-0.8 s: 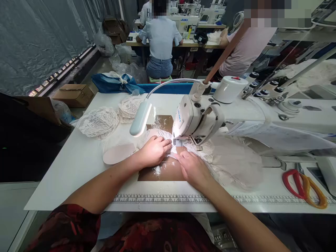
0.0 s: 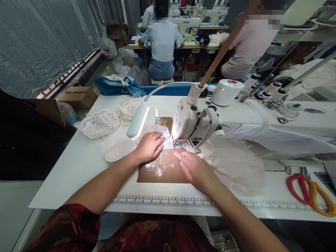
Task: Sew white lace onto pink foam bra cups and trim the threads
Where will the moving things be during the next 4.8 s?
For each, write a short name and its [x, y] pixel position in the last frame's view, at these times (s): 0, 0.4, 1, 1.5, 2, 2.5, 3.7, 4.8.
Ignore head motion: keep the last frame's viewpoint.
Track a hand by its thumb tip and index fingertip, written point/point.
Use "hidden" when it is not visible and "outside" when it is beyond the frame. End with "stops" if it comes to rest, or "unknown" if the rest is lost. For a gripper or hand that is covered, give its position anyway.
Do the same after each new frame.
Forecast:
pink foam bra cup with white lace: [160, 138] [155, 138] [161, 169] [162, 176] [160, 178] [160, 178] [160, 185] [159, 181]
small black thread snips: hidden [197, 170] [203, 178] [186, 171] [175, 165] [175, 165] [179, 166] [179, 166]
left hand: [163, 145]/[165, 139] [158, 145]/[160, 147] [165, 159]/[165, 145] [168, 159]/[165, 162] [167, 160]/[169, 164] [167, 161]/[171, 163] [171, 170]/[171, 164] [168, 162]/[172, 161]
right hand: [184, 163]/[174, 154] [205, 180]/[195, 172] [208, 181]/[202, 175] [185, 173]/[178, 162] [172, 166]/[171, 154] [173, 165]/[171, 153] [173, 166]/[171, 152] [176, 167]/[174, 157]

